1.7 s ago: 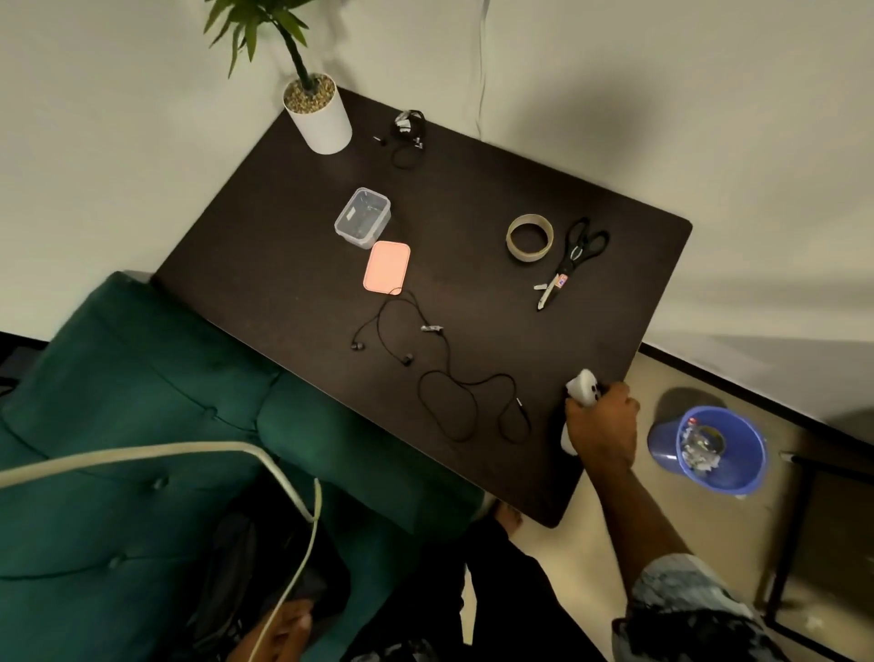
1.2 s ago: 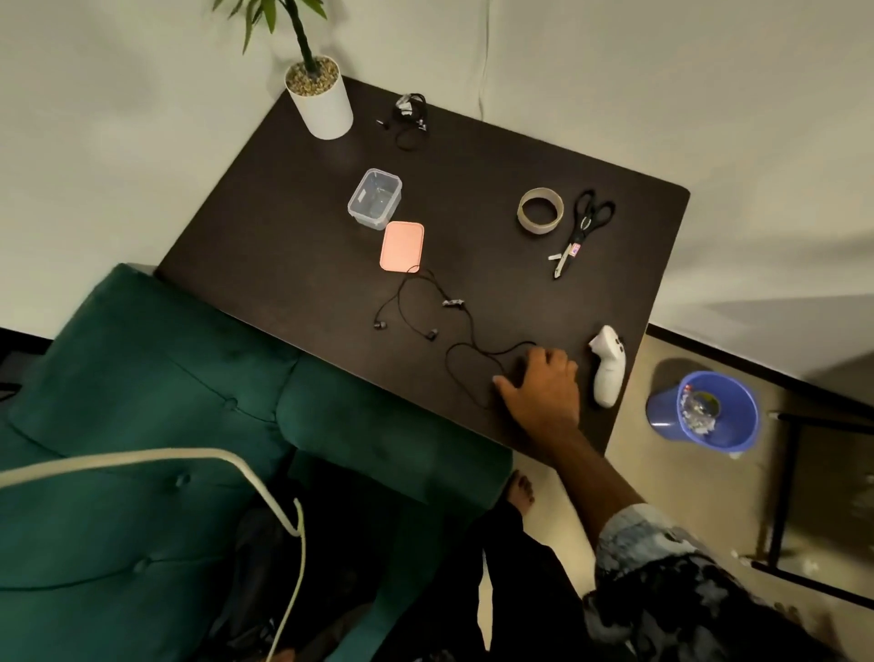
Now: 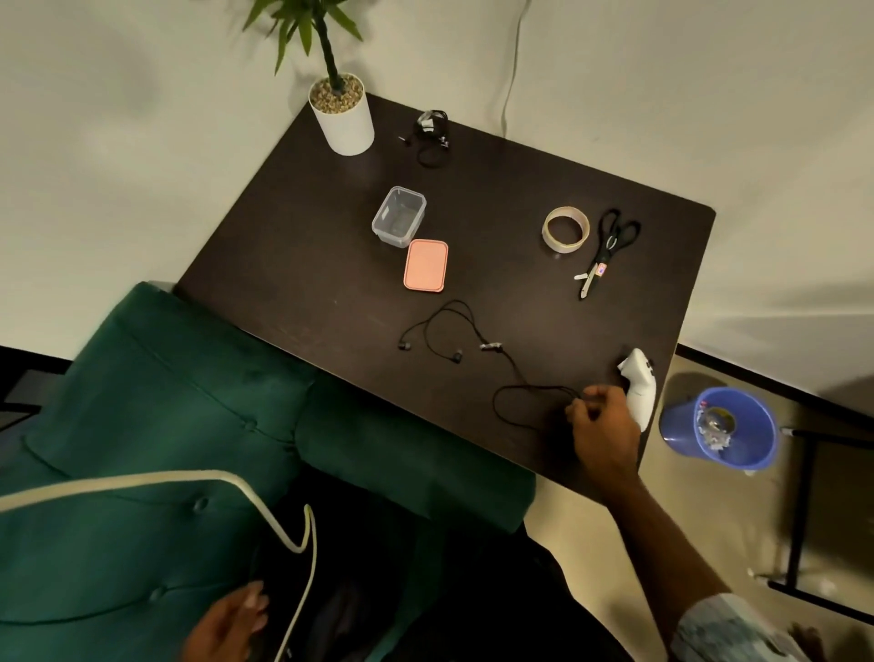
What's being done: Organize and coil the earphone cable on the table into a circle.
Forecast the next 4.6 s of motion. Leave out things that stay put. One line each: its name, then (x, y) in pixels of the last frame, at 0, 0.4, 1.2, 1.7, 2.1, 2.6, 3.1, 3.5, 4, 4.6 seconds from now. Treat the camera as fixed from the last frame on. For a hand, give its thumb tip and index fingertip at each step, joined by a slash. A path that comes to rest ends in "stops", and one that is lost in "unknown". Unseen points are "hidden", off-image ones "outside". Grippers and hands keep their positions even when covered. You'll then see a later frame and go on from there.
black wired earphones: hidden (508, 358) (568, 326) (619, 371) (615, 369) (593, 336) (603, 283) (606, 326) (568, 264) (601, 317)

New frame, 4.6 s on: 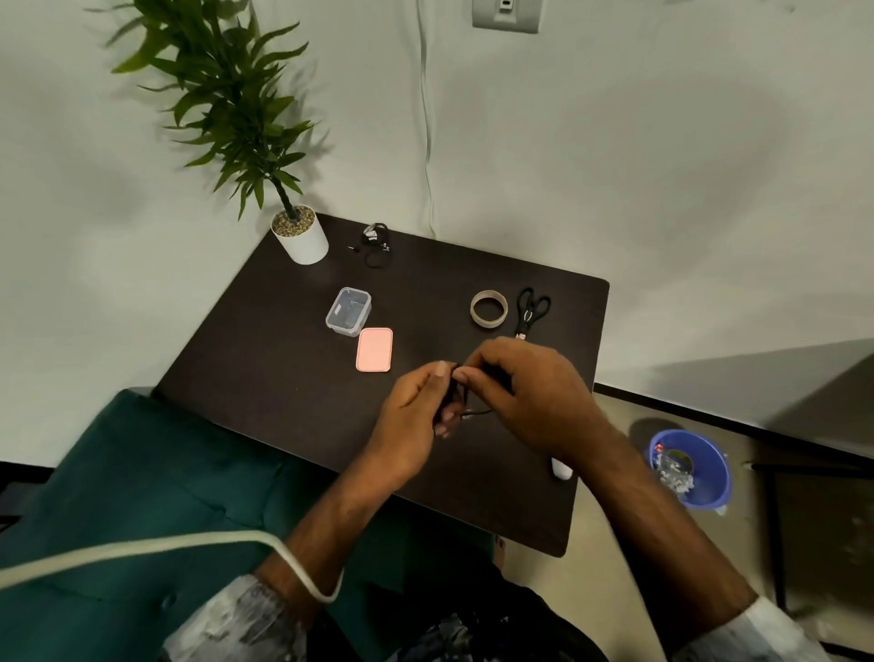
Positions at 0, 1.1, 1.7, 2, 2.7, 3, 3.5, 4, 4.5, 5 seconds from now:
black wired earphones: (456, 389) (471, 395) (426, 364) (459, 387) (465, 376) (477, 394) (488, 404) (485, 378) (486, 356) (478, 377)
left hand: (448, 368)/(467, 398) (453, 357)/(467, 388) (399, 316)/(425, 324) (459, 369)/(466, 390) (441, 334)/(474, 344) (470, 362)/(488, 363) (482, 369)/(505, 369) (491, 365)/(496, 381) (451, 344)/(438, 339) (458, 364)/(484, 376)
right hand: (462, 372)/(466, 376) (480, 345)/(492, 365) (454, 401)/(460, 422) (469, 394)/(470, 403) (479, 396)/(466, 416) (469, 412)/(465, 402) (482, 389)/(470, 386) (492, 376)/(482, 389) (505, 361)/(495, 366) (496, 383)/(485, 385)

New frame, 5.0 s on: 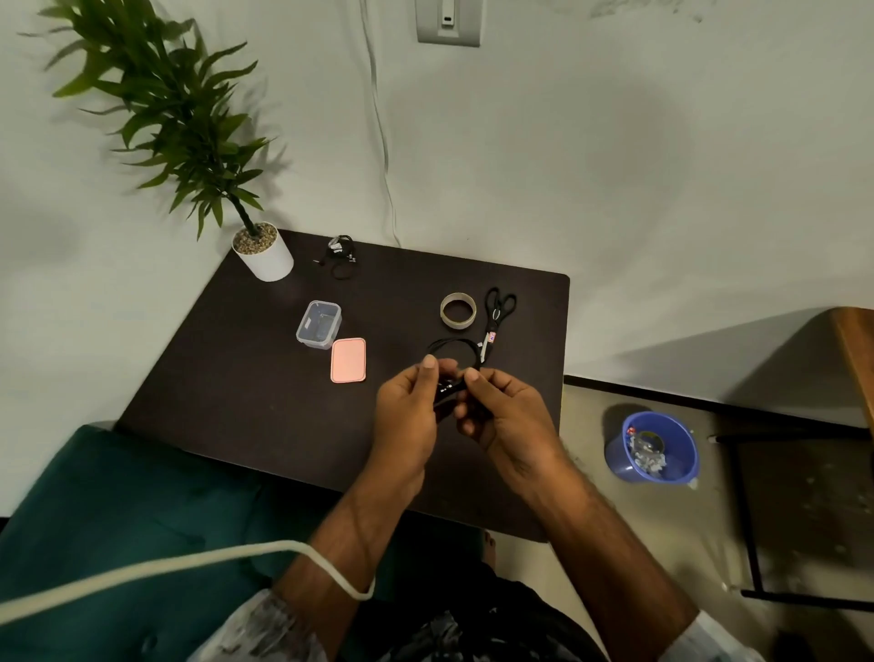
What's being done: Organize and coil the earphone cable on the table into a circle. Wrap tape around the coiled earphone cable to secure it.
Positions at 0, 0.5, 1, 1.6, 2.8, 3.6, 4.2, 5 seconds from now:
black wired earphones: (451, 373) (451, 392) (426, 407) (416, 325) (425, 267) (461, 256) (463, 289) (446, 310)
roll of masking tape: (457, 311) (457, 311) (457, 311) (454, 302) (452, 294) (488, 295) (487, 320) (470, 331)
left hand: (431, 361)/(457, 370) (424, 366)/(449, 386) (403, 380)/(424, 395) (399, 304)/(418, 316) (403, 272)/(427, 282) (453, 272)/(460, 284) (464, 304)/(461, 313) (452, 323)/(445, 331)
right hand: (469, 377)/(458, 379) (462, 403)/(451, 410) (452, 421)/(448, 429) (468, 318)/(463, 306) (487, 305)/(471, 305) (522, 284)/(519, 284) (511, 314)/(503, 316) (487, 323)/(480, 330)

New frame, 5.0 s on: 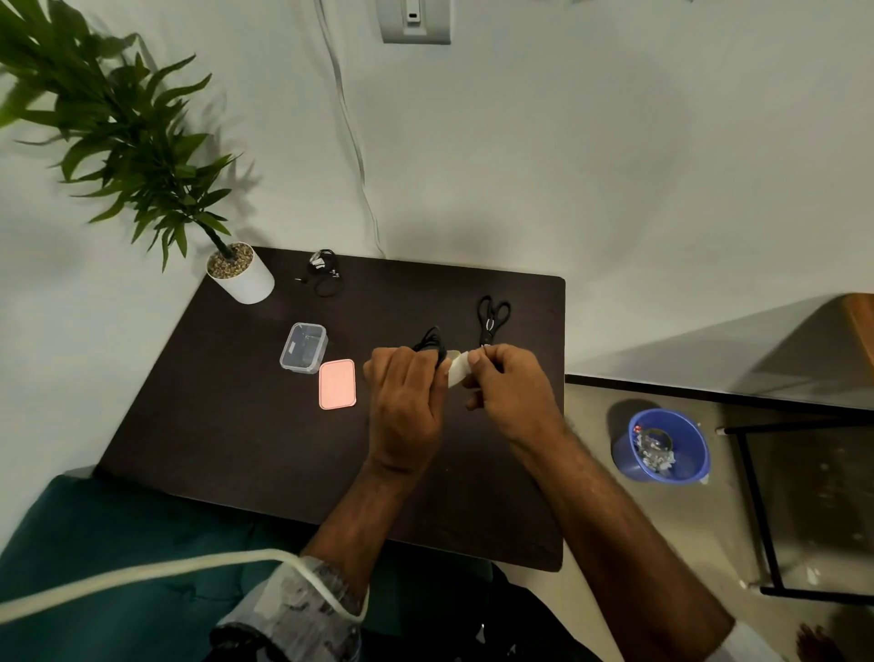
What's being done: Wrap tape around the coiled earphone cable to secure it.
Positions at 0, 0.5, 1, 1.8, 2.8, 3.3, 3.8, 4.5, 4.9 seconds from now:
black wired earphones: (430, 343) (432, 338) (440, 358) (436, 355) (433, 367) (444, 373) (436, 386) (411, 355) (408, 342)
roll of masking tape: (457, 367) (461, 366) (457, 377) (448, 376) (447, 388) (453, 392) (448, 402) (420, 352) (417, 335)
left hand: (438, 358)/(430, 364) (439, 355)/(434, 366) (449, 377)/(444, 380) (442, 380)/(445, 370) (439, 386)/(443, 379) (445, 384)/(449, 370) (443, 391)/(447, 385) (415, 349)/(419, 350) (414, 341)/(417, 341)
right hand: (477, 352)/(469, 360) (464, 359)/(477, 354) (465, 371)/(471, 369) (457, 371)/(462, 371) (454, 380)/(458, 382) (454, 381)/(464, 378) (458, 384)/(458, 376) (487, 334)/(487, 341) (484, 351)/(485, 324)

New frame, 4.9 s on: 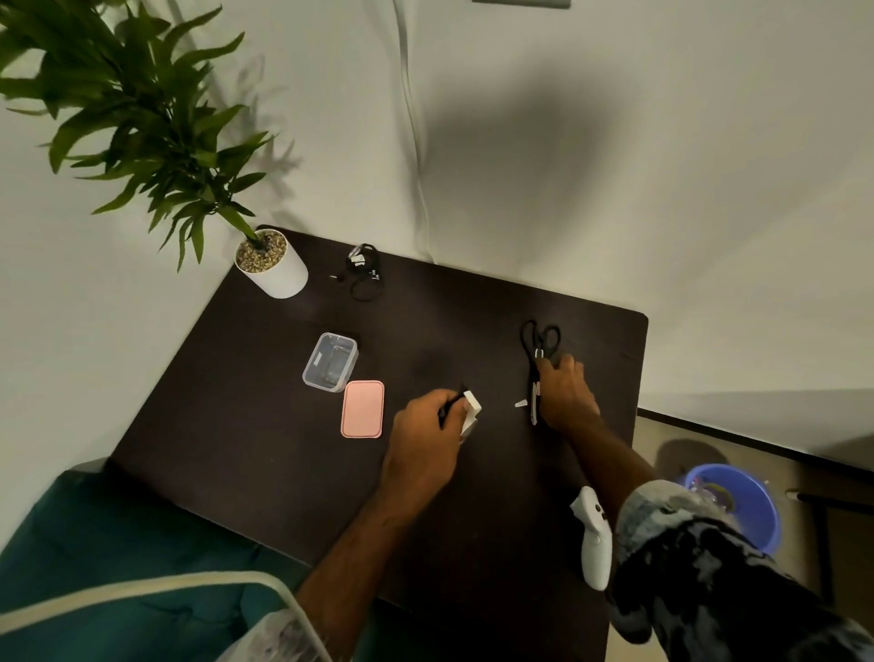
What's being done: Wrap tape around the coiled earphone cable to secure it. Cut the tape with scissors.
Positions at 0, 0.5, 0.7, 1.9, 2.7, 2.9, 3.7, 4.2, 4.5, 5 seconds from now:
black wired earphones: (452, 401) (452, 404) (447, 403) (365, 372) (390, 385) (391, 387) (380, 406) (378, 439) (359, 477) (363, 468)
roll of masking tape: (467, 419) (469, 421) (465, 429) (399, 399) (422, 427) (423, 428) (415, 441) (408, 474) (388, 511) (389, 510)
black-handled scissors: (537, 364) (530, 401) (536, 407) (471, 484) (478, 543) (484, 551) (480, 582) (504, 542) (496, 529) (485, 522)
short strip of masking tape: hidden hidden hidden (415, 373) (445, 401) (448, 405) (446, 413) (480, 398) (477, 440) (474, 444)
left hand: (460, 403)/(462, 399) (461, 397)/(462, 399) (455, 396)/(459, 400) (372, 370)/(373, 348) (400, 386)/(399, 362) (404, 387)/(402, 366) (391, 406)/(392, 386) (388, 432)/(395, 437) (370, 468)/(377, 479) (376, 463)/(382, 469)
right hand: (539, 400)/(543, 364) (542, 412)/(550, 387) (556, 424)/(565, 403) (461, 545)/(509, 471) (475, 554)/(501, 504) (482, 553)/(505, 511) (489, 540)/(511, 514) (510, 524)/(527, 512) (503, 523)/(517, 519) (512, 522)/(517, 515)

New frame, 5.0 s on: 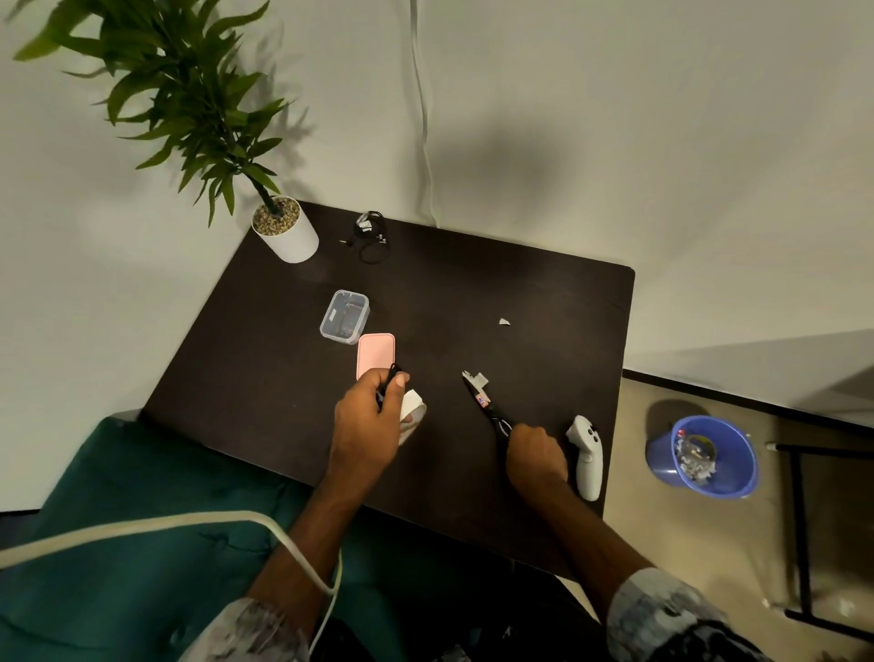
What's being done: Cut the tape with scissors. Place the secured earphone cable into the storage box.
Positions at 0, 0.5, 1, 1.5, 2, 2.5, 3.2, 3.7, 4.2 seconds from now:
black wired earphones: (388, 382) (394, 402) (392, 399) (402, 360) (452, 341) (475, 361) (480, 362) (494, 362) (495, 358)
roll of masking tape: (411, 416) (416, 438) (413, 440) (417, 407) (457, 385) (474, 400) (484, 417) (494, 409) (498, 402)
black-handled scissors: (494, 415) (511, 450) stops
short strip of masking tape: (479, 381) (479, 381) (479, 382) (488, 343) (466, 315) (482, 332) (500, 340) (510, 331) (502, 323)
left hand: (399, 377)/(404, 383) (401, 396)/(412, 401) (395, 395)/(411, 402) (383, 354)/(408, 375) (431, 313)/(450, 340) (460, 312)/(479, 346) (495, 341)/(494, 354) (506, 330)/(502, 351) (489, 320)/(507, 346)
right hand: (515, 445)/(519, 441) (477, 386)/(492, 374) (484, 382)/(489, 380) (493, 343)/(493, 344) (472, 315)/(469, 311) (483, 331)/(486, 325) (501, 338)/(504, 334) (521, 319)/(540, 296) (504, 332)/(512, 312)

